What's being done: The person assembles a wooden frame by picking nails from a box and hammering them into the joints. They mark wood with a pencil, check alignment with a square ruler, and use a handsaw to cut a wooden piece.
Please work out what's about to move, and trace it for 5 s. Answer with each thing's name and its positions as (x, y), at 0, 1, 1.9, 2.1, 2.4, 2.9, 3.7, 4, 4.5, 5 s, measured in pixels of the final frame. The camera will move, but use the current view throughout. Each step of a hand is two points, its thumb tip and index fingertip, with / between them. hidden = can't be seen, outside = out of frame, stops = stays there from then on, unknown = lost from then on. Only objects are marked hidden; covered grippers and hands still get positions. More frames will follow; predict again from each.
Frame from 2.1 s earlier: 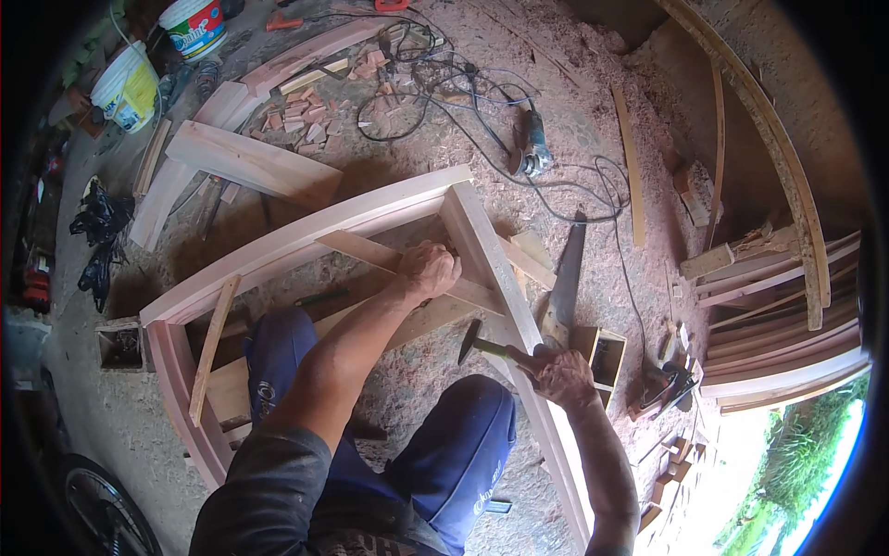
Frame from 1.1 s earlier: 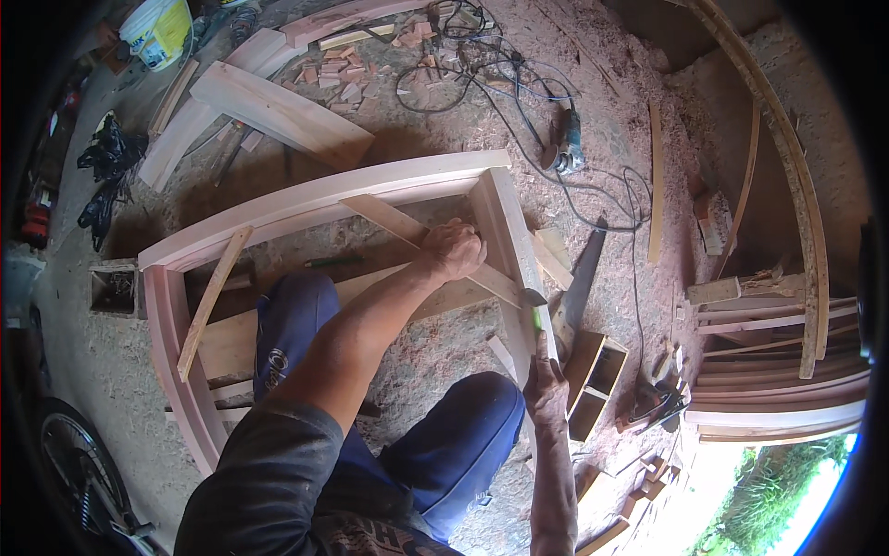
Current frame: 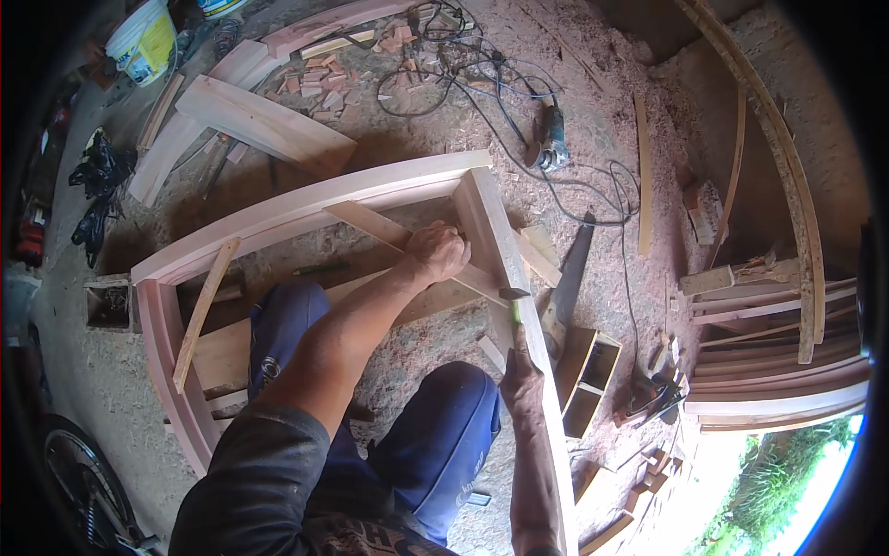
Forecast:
green-handled hammer: (517, 316) (519, 310) (414, 235) (413, 223) (397, 221) (407, 232) (398, 235) (369, 225) (361, 220) (360, 219)
left hand: (468, 241)/(451, 251) (473, 243)/(456, 250) (391, 264)/(402, 269) (375, 266)/(378, 255) (358, 251)/(362, 244) (330, 214)/(332, 211) (335, 215)/(336, 210) (340, 213)/(339, 205) stops
right hand: (517, 354)/(526, 323) (516, 351)/(526, 317) (394, 286)/(392, 286) (393, 250)/(385, 261) (376, 240)/(368, 251) (380, 262)/(391, 241) (379, 279)/(413, 243) (369, 283)/(384, 234) (366, 280)/(371, 235) (364, 277)/(370, 232)

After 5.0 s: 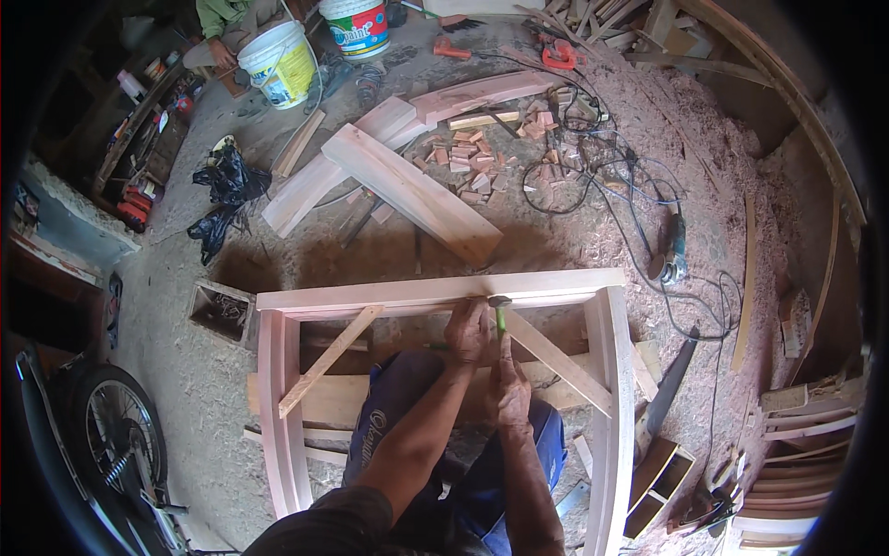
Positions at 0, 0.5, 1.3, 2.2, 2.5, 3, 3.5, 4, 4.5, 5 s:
green-handled hammer: (501, 320) (506, 323) (511, 324) (508, 309) (507, 312) (512, 305) (522, 318) (513, 325) (536, 327) (508, 320)
left hand: (486, 308)/(487, 297) (486, 308)/(487, 298) (474, 302)/(460, 279) stops
right hand: (493, 371)/(509, 335) (496, 372)/(511, 334) (507, 385)/(521, 338) (517, 353)/(520, 311) (517, 350)/(517, 307) (520, 356)/(522, 317) (512, 378)/(529, 331) (504, 371)/(524, 334) (509, 371)/(534, 338) (506, 366)/(524, 334)

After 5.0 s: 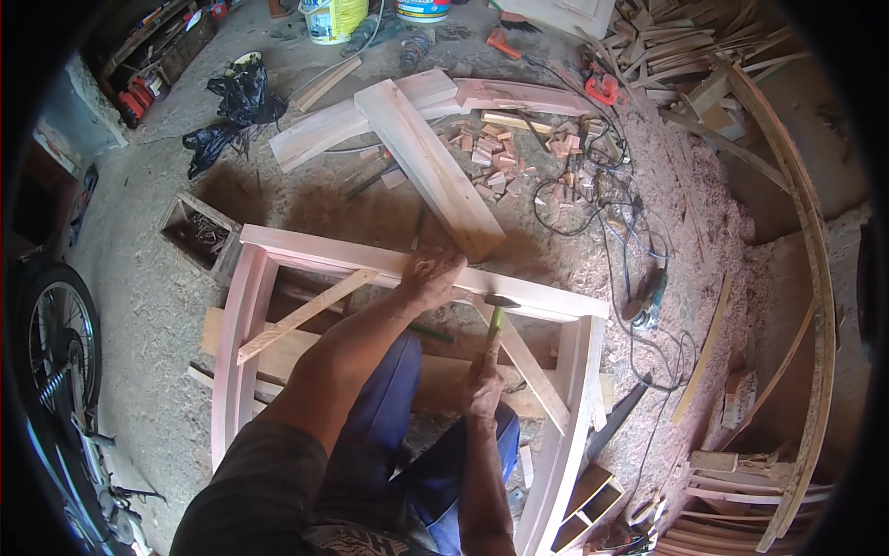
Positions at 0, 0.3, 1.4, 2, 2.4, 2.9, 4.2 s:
green-handled hammer: (496, 321) (493, 322) (510, 341) (507, 353) (515, 348) (463, 284) (407, 230)
left hand: (467, 299)/(456, 272) (466, 295)/(457, 268) (471, 300)/(477, 266) (479, 284)/(482, 271) (442, 277)/(453, 260) (183, 247)/(186, 246) (234, 214)/(234, 209)
right hand: (481, 365)/(508, 339) (483, 363)/(505, 334) (483, 383)/(517, 353) (491, 375)/(515, 352) (495, 365)/(508, 364) (441, 304)/(452, 312) (392, 253)/(396, 261)

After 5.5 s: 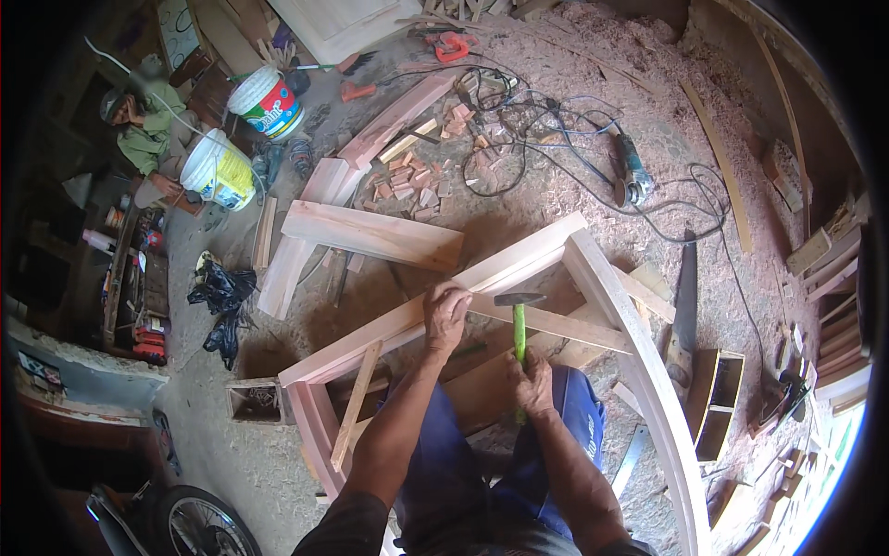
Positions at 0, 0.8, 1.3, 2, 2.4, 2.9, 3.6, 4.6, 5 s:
green-handled hammer: (520, 328) (504, 323) (492, 315) (501, 317) (493, 315) (497, 316) (497, 310) (511, 327) (487, 319)
left hand: (466, 298)/(466, 295) (469, 298)/(470, 295) (471, 303)/(471, 299) (470, 304)/(474, 297) (459, 304)/(445, 272) (455, 309)/(439, 285) stops
right hand: (507, 356)/(514, 364) (497, 354)/(506, 341) (486, 358)/(501, 324) (486, 356)/(506, 325) (487, 355)/(508, 323) (487, 357)/(502, 324) (492, 354)/(510, 322) (487, 357)/(502, 326) (486, 357)/(500, 326)

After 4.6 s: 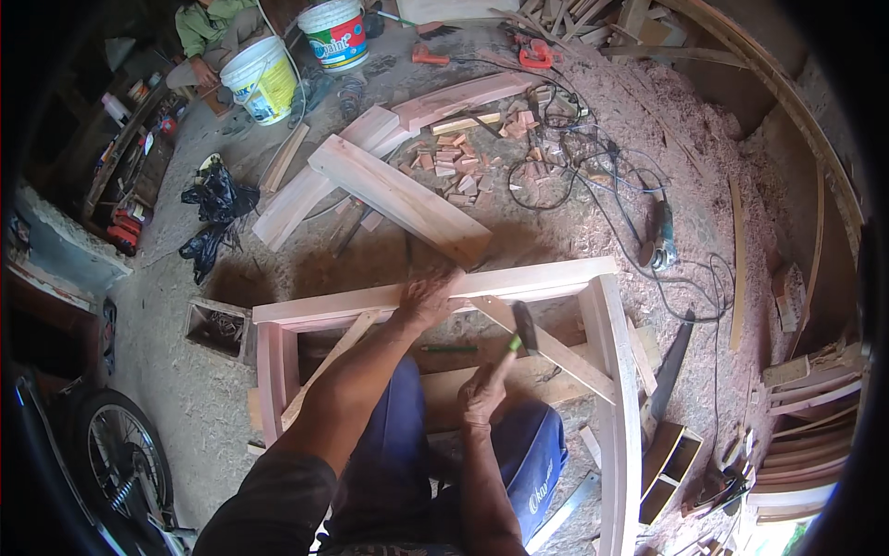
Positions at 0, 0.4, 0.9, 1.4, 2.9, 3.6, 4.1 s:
green-handled hammer: (515, 343) (494, 327) (515, 338) (503, 326) (496, 310) (518, 323) (518, 319)
right hand: (480, 364)/(509, 340) (479, 364)/(506, 339) (497, 358)/(522, 341) (489, 358)/(515, 330) (487, 349)/(505, 318) (494, 354)/(516, 322) (510, 362)/(534, 328)

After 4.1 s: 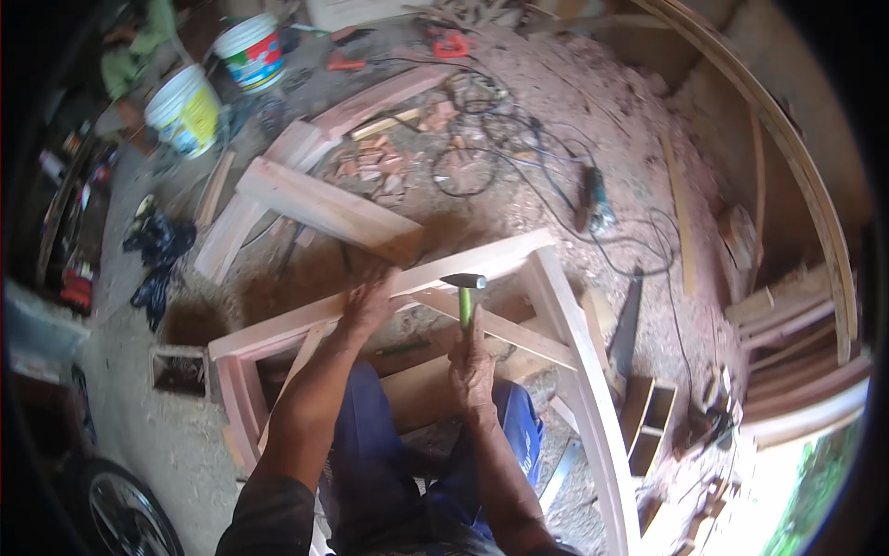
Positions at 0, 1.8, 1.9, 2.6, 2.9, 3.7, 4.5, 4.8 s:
green-handled hammer: (464, 306) (532, 470) stops
metal square ruler: (558, 475) (558, 475) (558, 475) (325, 358) (304, 298) (533, 297) (552, 282) (570, 291)
green pencil: (404, 349) (404, 349) (404, 349) (404, 349) (401, 342) (624, 338) stops
left hand: (409, 299)/(398, 272) (330, 418)/(330, 415) (336, 419)/(336, 414) (276, 358)/(293, 355) (268, 350)/(262, 343) (462, 254)/(455, 224) (494, 228)/(491, 216) (506, 233)/(502, 211)
right hand: (465, 349)/(481, 311) (561, 508)/(565, 502) (565, 505)/(568, 499) (389, 337)/(405, 335) (401, 358)/(408, 352) (604, 351)/(610, 344) (602, 351)/(602, 347) (604, 356)/(606, 350)

